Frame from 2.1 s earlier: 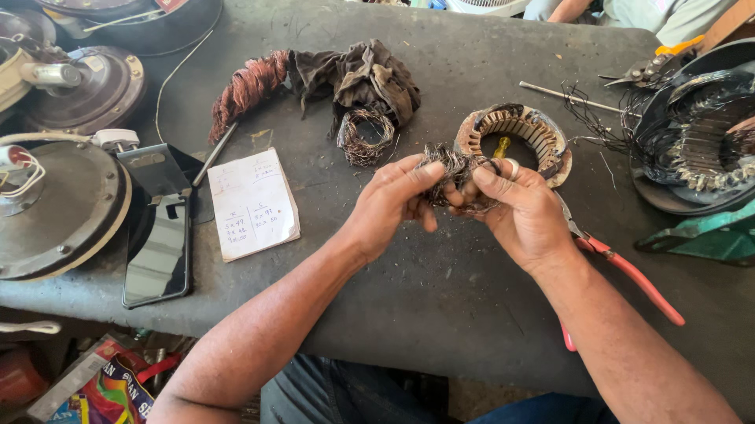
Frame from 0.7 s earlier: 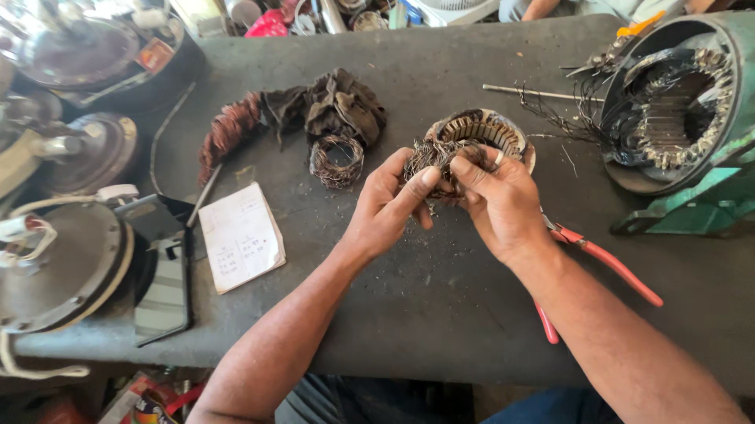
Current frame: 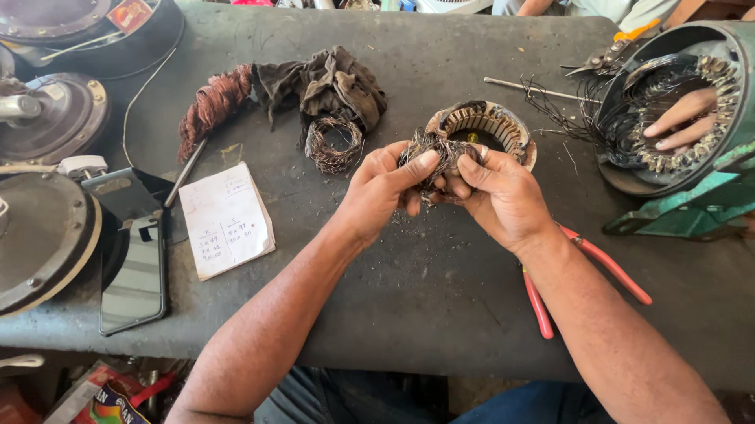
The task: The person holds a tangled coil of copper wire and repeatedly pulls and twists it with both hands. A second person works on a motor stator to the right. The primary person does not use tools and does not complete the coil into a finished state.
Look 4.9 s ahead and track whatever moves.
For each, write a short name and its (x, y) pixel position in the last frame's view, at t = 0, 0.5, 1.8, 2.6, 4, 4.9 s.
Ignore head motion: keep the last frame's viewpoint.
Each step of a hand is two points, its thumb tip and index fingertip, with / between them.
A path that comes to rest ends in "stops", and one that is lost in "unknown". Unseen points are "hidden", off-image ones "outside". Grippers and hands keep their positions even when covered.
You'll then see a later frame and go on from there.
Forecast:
left hand: (429, 150)/(434, 166) (432, 155)/(436, 166) (423, 142)/(432, 165) (439, 153)/(438, 168) (435, 150)/(439, 167) (444, 164)/(447, 171)
right hand: (468, 153)/(450, 166) (457, 165)/(448, 156) (473, 149)/(462, 150) (446, 179)/(443, 164) (465, 166)/(458, 163) (468, 163)/(461, 162)

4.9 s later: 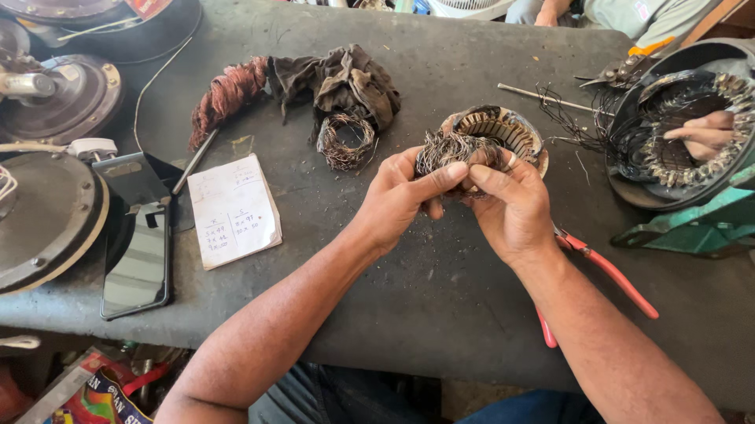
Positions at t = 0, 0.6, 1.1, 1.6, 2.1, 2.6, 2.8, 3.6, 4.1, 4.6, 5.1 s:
tangled copper wire coil: (459, 160) (452, 165) (455, 160) (449, 160) (449, 162) (448, 161) (449, 162) (441, 159) (444, 155) stops
left hand: (461, 167)/(462, 174) (439, 146)/(439, 168) (448, 168)/(448, 171) (434, 175)/(440, 169) (443, 181)/(440, 171) (442, 179)/(438, 169) (444, 179)/(439, 169) (449, 166)/(438, 160) (435, 151)/(430, 147) (438, 155)/(432, 148) (437, 163)/(432, 151)
right hand: (483, 167)/(476, 166) (474, 183)/(463, 173) (480, 175)/(475, 166) (492, 170)/(484, 164) (475, 181)/(471, 172) (475, 180)/(472, 172) (477, 178)/(474, 169) (471, 167)/(472, 166) (501, 171)/(484, 167) (493, 170)/(478, 165) (481, 168)/(471, 167)

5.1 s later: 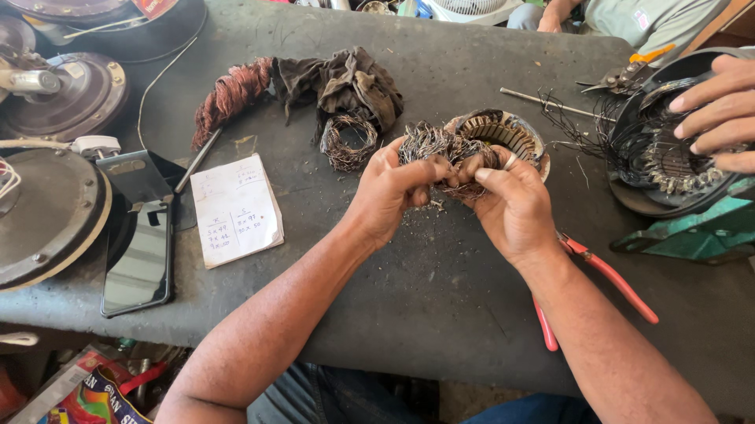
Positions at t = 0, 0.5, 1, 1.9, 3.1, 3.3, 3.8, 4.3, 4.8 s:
tangled copper wire coil: (448, 157) (447, 156) (448, 156) (452, 152) (465, 153) (461, 160) (455, 162) stops
left hand: (439, 165)/(435, 154) (444, 175)/(437, 159) (444, 175)/(439, 159) (446, 168)/(440, 150) (438, 146)/(445, 161) (426, 140)/(438, 151) (462, 183)/(447, 159) (459, 182)/(452, 161) (461, 179)/(450, 155)
right hand: (483, 171)/(473, 169) (469, 181)/(464, 176) (460, 191)/(462, 182) (473, 176)/(466, 163) (508, 155)/(506, 171) (513, 136)/(513, 171) (488, 158)/(475, 172) (496, 159)/(488, 173) (480, 161)/(477, 167)

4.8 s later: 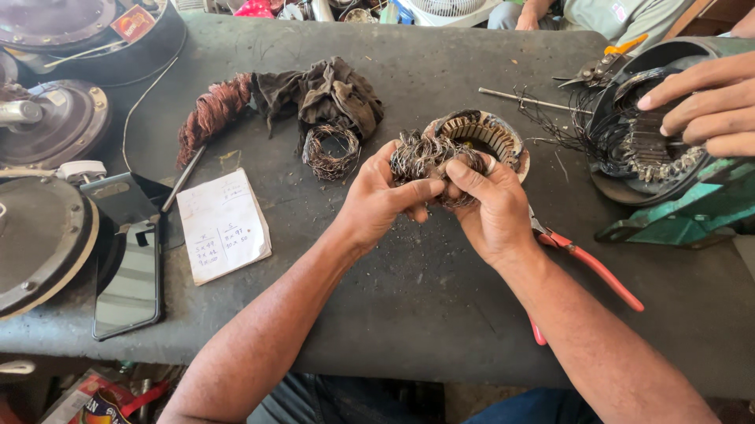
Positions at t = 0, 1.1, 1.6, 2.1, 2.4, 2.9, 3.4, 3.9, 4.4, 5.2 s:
left hand: (441, 182)/(430, 159) (419, 158)/(418, 158) (424, 175)/(423, 155) (427, 165)/(418, 153) (423, 168)/(414, 156) (422, 169)/(418, 150) (430, 184)/(423, 162) (434, 182)/(421, 161) (418, 153)/(430, 160) (426, 160)/(437, 170)
right hand: (459, 164)/(457, 170) (480, 162)/(476, 175) (488, 156)/(476, 171) (444, 195)/(452, 160) (457, 185)/(456, 158) (476, 177)/(464, 154) (470, 179)/(465, 171) (477, 171)/(464, 171) (495, 165)/(484, 170) (476, 156)/(465, 169)

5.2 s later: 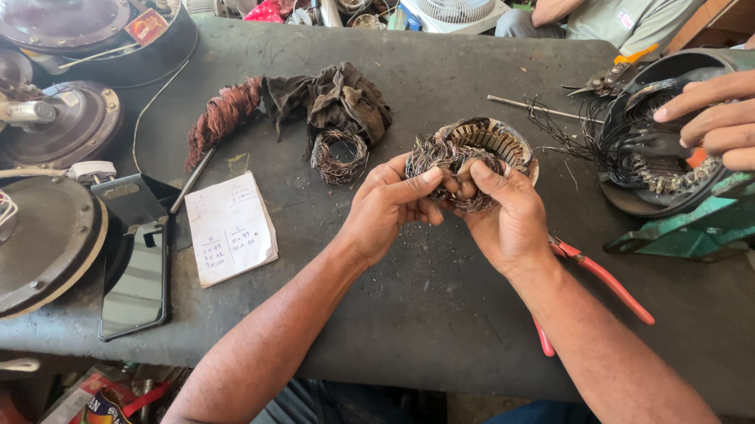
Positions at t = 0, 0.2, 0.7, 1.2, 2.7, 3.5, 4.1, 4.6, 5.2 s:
left hand: (435, 168)/(444, 177) (434, 164)/(443, 180) (432, 161)/(442, 178) (438, 168)/(445, 175) (441, 185)/(434, 171) (450, 196)/(438, 166) (447, 188)/(441, 173) (443, 183)/(442, 168) (441, 183)/(430, 167)
right hand: (484, 164)/(472, 177) (490, 162)/(479, 182) (494, 165)/(476, 182) (463, 182)/(457, 172) (484, 168)/(467, 167) (467, 176)/(456, 164) (472, 174)/(457, 160) (481, 168)/(466, 175) (465, 181)/(467, 185)

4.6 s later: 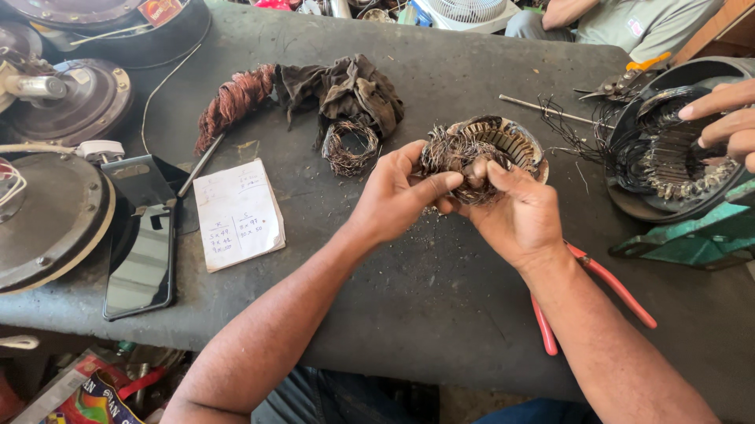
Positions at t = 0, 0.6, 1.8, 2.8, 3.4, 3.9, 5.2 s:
tangled copper wire coil: (464, 166) (462, 164) (458, 167) (454, 168) (459, 162) (457, 162) (426, 153)
left hand: (458, 177)/(457, 162) (456, 177)/(445, 160) (432, 150)/(443, 164) (442, 156)/(444, 166) (451, 184)/(448, 158) (452, 188)/(451, 153) (420, 159)/(420, 159)
right hand: (498, 164)/(481, 170) (481, 176)/(483, 180) (473, 189)/(471, 180) (471, 193)/(465, 182) (474, 195)/(471, 175) (470, 190)/(467, 168) (449, 169)/(444, 164)

